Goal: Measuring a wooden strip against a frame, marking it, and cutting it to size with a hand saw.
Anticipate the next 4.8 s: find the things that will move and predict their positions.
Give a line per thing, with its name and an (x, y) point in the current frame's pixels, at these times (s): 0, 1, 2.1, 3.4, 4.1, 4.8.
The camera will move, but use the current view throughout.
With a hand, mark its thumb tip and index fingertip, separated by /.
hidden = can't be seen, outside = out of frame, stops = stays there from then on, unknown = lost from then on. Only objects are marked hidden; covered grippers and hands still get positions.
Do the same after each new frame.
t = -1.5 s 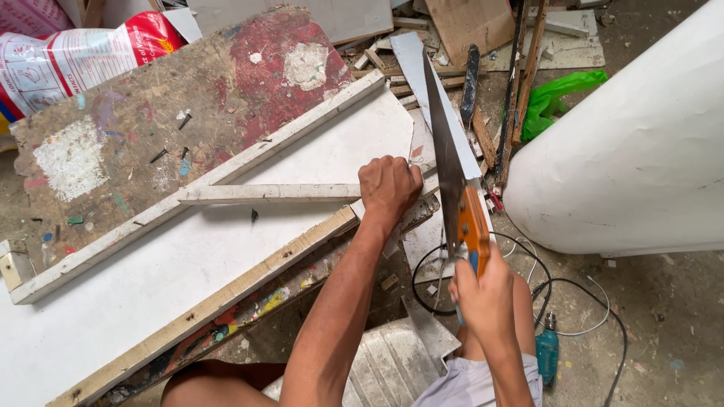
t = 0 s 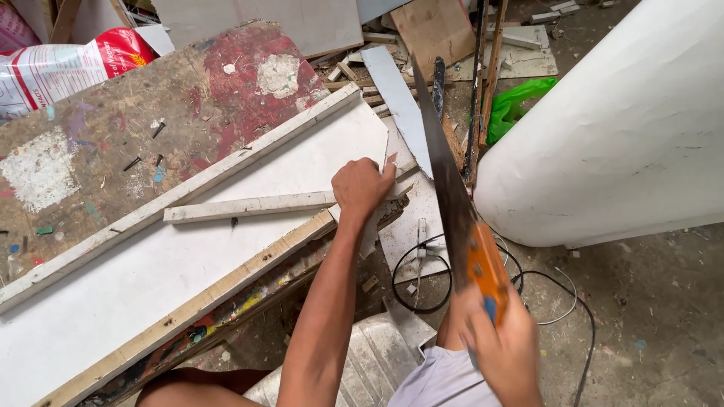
hand saw with orange handle: (458, 209) (430, 214) (430, 208) (446, 234) (459, 263) (434, 200)
left hand: (392, 156)/(376, 184) (373, 161)/(376, 182) (375, 162)/(375, 180) (394, 173)/(394, 193) (395, 173)/(393, 190) (397, 165)/(391, 186)
right hand: (475, 304)/(471, 306) (443, 286)/(435, 294) (447, 278)/(442, 273) (459, 306)/(453, 302) (483, 358)/(474, 340) (447, 263)/(446, 263)

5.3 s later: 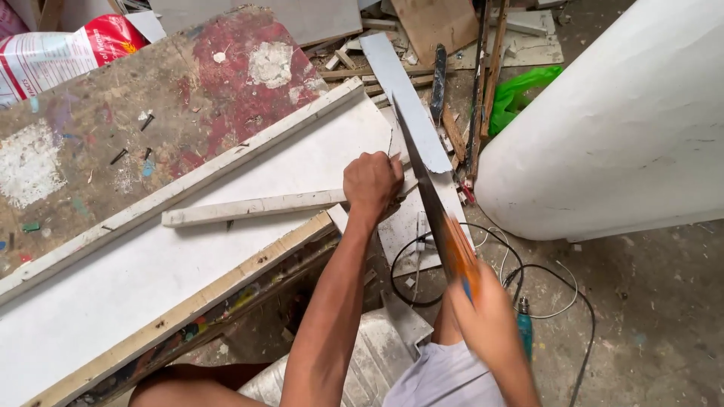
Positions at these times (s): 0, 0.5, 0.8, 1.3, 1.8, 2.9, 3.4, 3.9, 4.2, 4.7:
hand saw with orange handle: (438, 215) (466, 260) (429, 172) (422, 169) (438, 216) hidden (420, 153) (447, 243) (434, 211) (414, 234)
white wooden strip: (288, 202) (291, 202) (292, 200) (290, 202) (291, 201) (290, 206) (289, 209) (289, 207) (295, 217) (294, 207)
right hand: (456, 281)/(453, 261) (499, 345)/(499, 324) (445, 232)/(439, 220) (442, 235)/(438, 227) (462, 295)/(462, 276) unknown

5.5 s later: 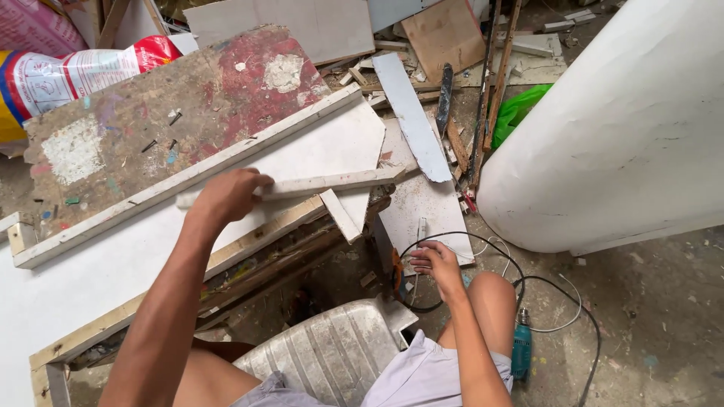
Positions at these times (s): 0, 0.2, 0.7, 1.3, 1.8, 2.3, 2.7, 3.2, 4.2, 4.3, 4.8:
white wooden strip: (299, 187) (307, 149) (354, 129) (399, 145) (373, 145) (374, 141) stops
left hand: (257, 198)/(269, 188) (273, 145)/(296, 138) (347, 103)/(362, 103) (339, 176)/(343, 172) (360, 186)/(348, 178) (366, 198)/(361, 183) (365, 198)/(359, 186) stops
right hand: (424, 249)/(420, 244) (439, 245)/(435, 240) (401, 238)/(395, 221) (372, 224)/(372, 232) (365, 216)/(371, 227) (362, 221)/(369, 236) stops

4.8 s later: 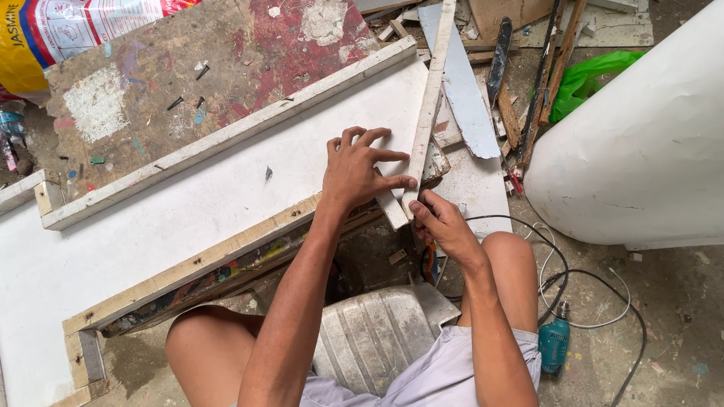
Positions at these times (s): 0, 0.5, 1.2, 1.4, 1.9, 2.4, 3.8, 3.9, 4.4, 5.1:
left hand: (419, 184)/(406, 159) (419, 182)/(403, 158) (419, 180)/(406, 159) (418, 180)/(406, 160) (418, 182)/(404, 165) (418, 186)/(400, 175) (411, 166)/(413, 145) (412, 167)/(413, 145) (411, 167)/(412, 146) (413, 162)/(411, 147)

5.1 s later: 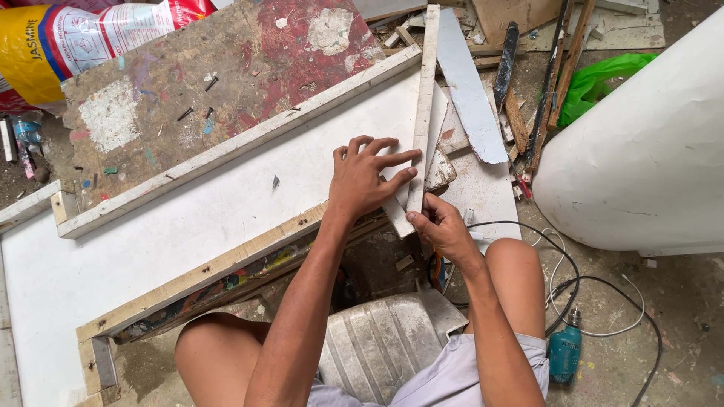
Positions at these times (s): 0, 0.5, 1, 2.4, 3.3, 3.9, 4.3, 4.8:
white wooden strip: (424, 111) (425, 112) (424, 114) (444, 112) stops
left hand: (419, 170)/(417, 155) (383, 132)/(396, 141) (385, 133)/(390, 147) (423, 179)/(418, 155) (423, 183)/(416, 164) stops
right hand: (408, 212)/(417, 222) (411, 210)/(421, 221) (416, 199)/(422, 214) (411, 190)/(437, 162) (415, 191)/(430, 167) (418, 193)/(432, 170) stops

